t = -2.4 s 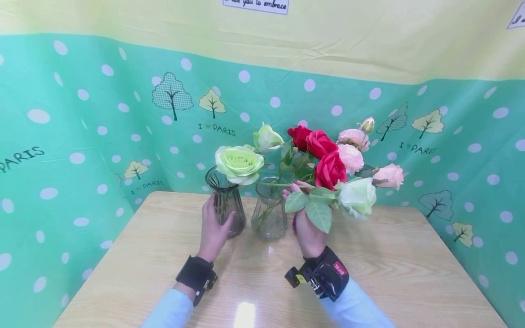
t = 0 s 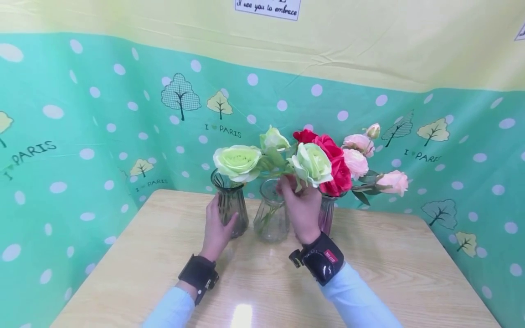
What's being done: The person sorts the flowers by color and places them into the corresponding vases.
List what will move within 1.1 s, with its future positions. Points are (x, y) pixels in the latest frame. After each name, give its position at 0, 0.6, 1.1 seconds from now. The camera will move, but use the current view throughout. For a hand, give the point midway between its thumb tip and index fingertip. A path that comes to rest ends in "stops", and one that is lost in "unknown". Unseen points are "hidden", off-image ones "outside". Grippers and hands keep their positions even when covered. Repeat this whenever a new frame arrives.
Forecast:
pale green rose with long stem: (299, 167) (288, 162) (270, 164)
right hand: (281, 174) (270, 177) (254, 179)

